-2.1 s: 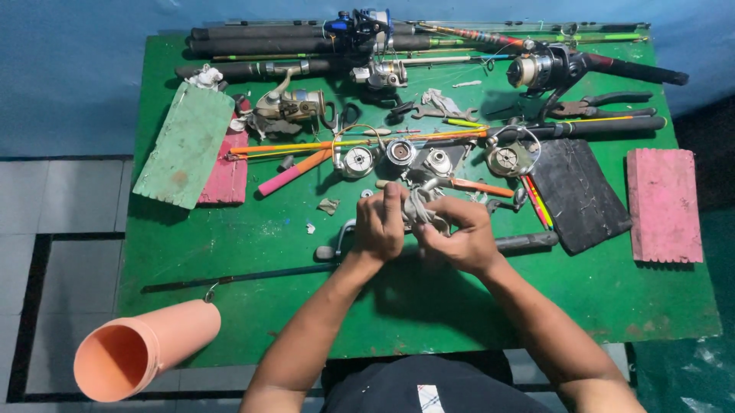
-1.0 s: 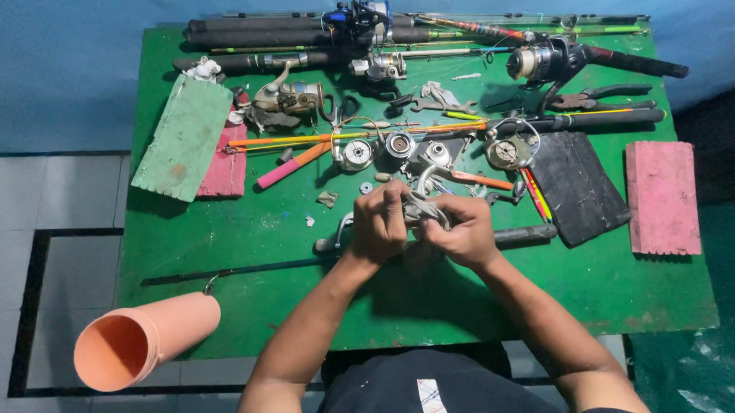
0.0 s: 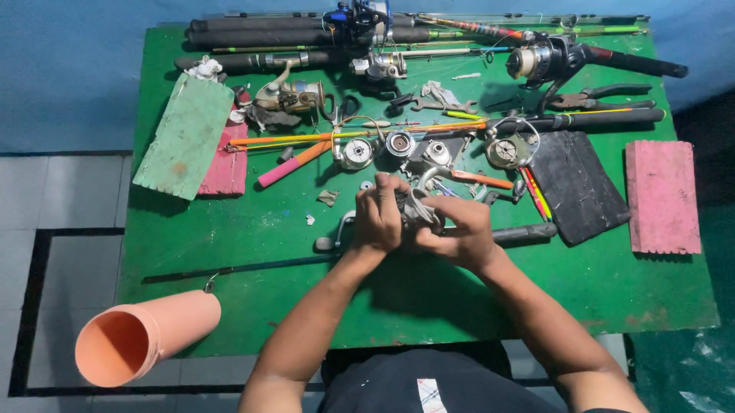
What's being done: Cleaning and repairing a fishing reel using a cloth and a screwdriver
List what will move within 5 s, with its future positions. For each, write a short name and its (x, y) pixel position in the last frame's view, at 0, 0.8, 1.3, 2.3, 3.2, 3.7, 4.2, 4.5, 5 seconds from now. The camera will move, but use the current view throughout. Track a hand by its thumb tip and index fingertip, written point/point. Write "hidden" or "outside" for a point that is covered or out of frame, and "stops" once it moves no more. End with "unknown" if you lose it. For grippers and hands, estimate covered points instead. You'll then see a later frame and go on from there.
silver fishing reel body: (409, 204) (409, 181) (407, 171) (404, 188) (398, 189) (410, 191) (410, 196) (411, 197) (400, 188)
grey cleaning cloth: (423, 211) (433, 196) (459, 188) (419, 188) (417, 197) (436, 176) (433, 170) (426, 176) (473, 158)
left hand: (376, 176)/(409, 196) (395, 162)/(406, 176) (398, 161)/(400, 152) (378, 171)/(414, 171) (364, 165)/(401, 163) (396, 161)/(423, 165) (401, 168)/(426, 169) (406, 168)/(428, 162) (391, 163)/(419, 156)
right hand: (415, 224)/(417, 206) (427, 200)/(428, 187) (482, 160)/(455, 153) (417, 200)/(419, 198) (422, 196)/(413, 194) (437, 193)/(434, 185) (436, 190)/(430, 179) (432, 192)/(425, 182) (476, 177)/(479, 164)

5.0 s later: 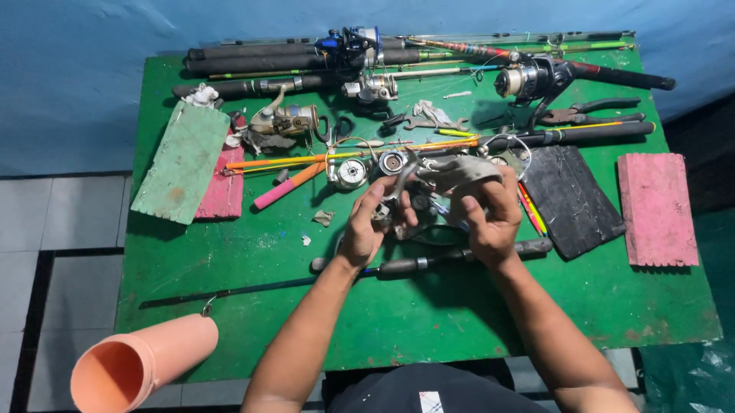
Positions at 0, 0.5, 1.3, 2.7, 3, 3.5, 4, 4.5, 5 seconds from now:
grey cleaning cloth: (459, 177) (456, 182) (441, 193) (467, 178) (448, 189) (411, 202) (427, 194) (436, 209) (436, 198)
left hand: (379, 184)/(408, 175) (404, 208)/(418, 186) (396, 212)/(418, 196) (424, 213)/(425, 187) (380, 181)/(413, 185) (355, 188)/(396, 196) (358, 188)/(401, 196) (370, 184)/(403, 185) (389, 192)/(410, 200)
right hand: (463, 195)/(465, 183) (483, 191)/(467, 178) (428, 207)/(434, 200) (461, 180)/(479, 155) (430, 204)/(440, 206) (417, 220)/(429, 231) (436, 203)/(449, 217) (473, 203)/(445, 208) (433, 200)/(445, 211)

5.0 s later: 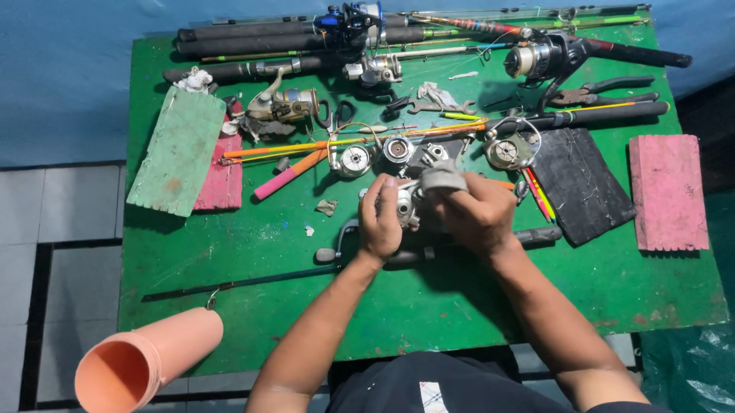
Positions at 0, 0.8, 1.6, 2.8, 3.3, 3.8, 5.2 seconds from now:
silver fishing reel body: (405, 201) (395, 199) (391, 201) (390, 212) (385, 211) (388, 215) (391, 208)
grey cleaning cloth: (440, 186) (419, 191) (411, 199) (405, 208) (412, 201) (412, 205) (411, 199)
left hand: (391, 180)/(412, 188) (380, 179)/(403, 185) (371, 180)/(399, 185) (363, 203)/(409, 204) (343, 201)/(399, 195) (357, 221)/(402, 196) (365, 197)/(397, 195)
right hand: (436, 188)/(449, 199) (423, 201)/(430, 203) (414, 217)/(420, 229) (406, 222)/(409, 229) (409, 214)/(413, 222) (413, 205)/(405, 214) (417, 209)/(404, 200)

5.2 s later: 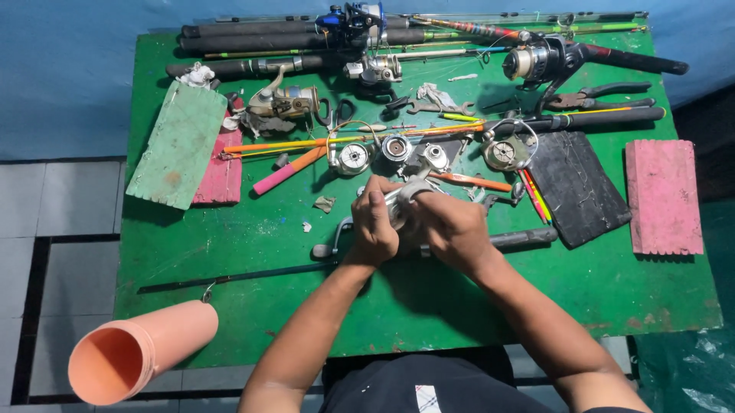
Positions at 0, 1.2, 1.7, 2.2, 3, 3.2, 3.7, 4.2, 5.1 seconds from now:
silver fishing reel body: (396, 206) (389, 200) (393, 203) (397, 196) (391, 183) (400, 177) (409, 183) (405, 185) (414, 183)
grey cleaning cloth: (416, 197) (409, 187) (415, 184) (476, 178) (439, 189) (492, 182) (487, 185) (450, 185) (448, 178)
left hand: (370, 194)/(403, 193) (364, 177)/(395, 179) (368, 180)/(394, 182) (368, 172)/(403, 175) (386, 174)/(385, 160) (406, 179)/(404, 151) (392, 168)/(417, 152) (391, 177)/(409, 150) (408, 200)/(384, 178)
right hand: (422, 208)/(410, 198) (411, 208)/(417, 212) (415, 209)/(420, 211) (489, 188)/(498, 175) (433, 207)/(430, 202) (511, 174)/(499, 171) (479, 183)/(478, 170) (448, 188)/(441, 175) (441, 190)/(441, 175)

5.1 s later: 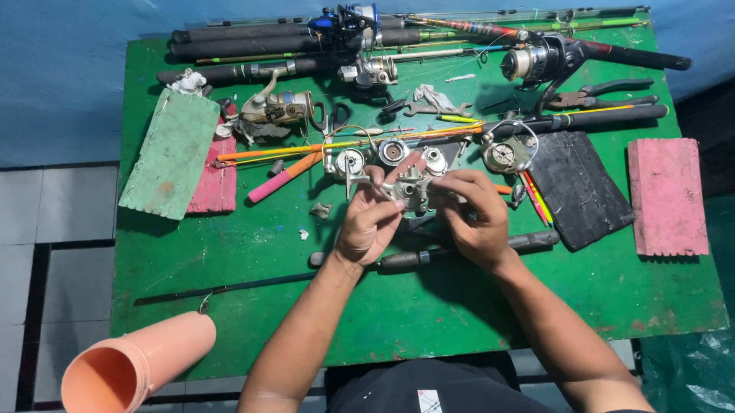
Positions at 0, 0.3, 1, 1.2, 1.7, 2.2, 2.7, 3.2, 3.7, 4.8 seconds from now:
silver fishing reel body: (407, 190) (412, 189) (418, 189) (406, 189) (375, 195) (384, 197) (387, 189) (390, 189) (398, 195) (401, 200)
grey cleaning cloth: (436, 195) (446, 193) (456, 207) (466, 205) (480, 214) (517, 205) stops
screwdriver with clear purple handle: (449, 202) (449, 202) (449, 202) (449, 202) (449, 202) (447, 202) (479, 180) (498, 183) (487, 211) (473, 219)
left hand: (401, 207)/(376, 185) (410, 198)/(382, 186) (411, 193)/(413, 158) (380, 179)/(410, 157) (356, 184)/(389, 168) (377, 205)/(398, 159) (394, 203)/(385, 145) (401, 204)/(399, 154) (417, 207)/(411, 161) (421, 209)/(419, 168)
right hand: (435, 196)/(434, 182) (443, 193)/(444, 179) (466, 186)/(456, 171) (477, 182)/(466, 169) (456, 204)/(483, 212) (460, 215)/(471, 205) (473, 195)/(475, 171) (502, 183)/(507, 175) (450, 209)/(465, 207) (430, 216)/(440, 218)

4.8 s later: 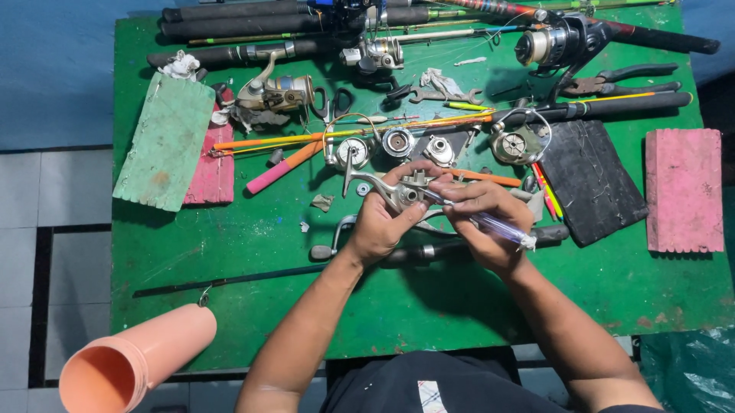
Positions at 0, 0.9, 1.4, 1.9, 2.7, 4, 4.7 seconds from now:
right hand: (438, 211)/(450, 214) (446, 209)/(460, 207) (448, 213)/(466, 213) (442, 211)/(456, 214) (445, 206)/(460, 205) (437, 210)/(449, 211) (444, 206)/(459, 206)

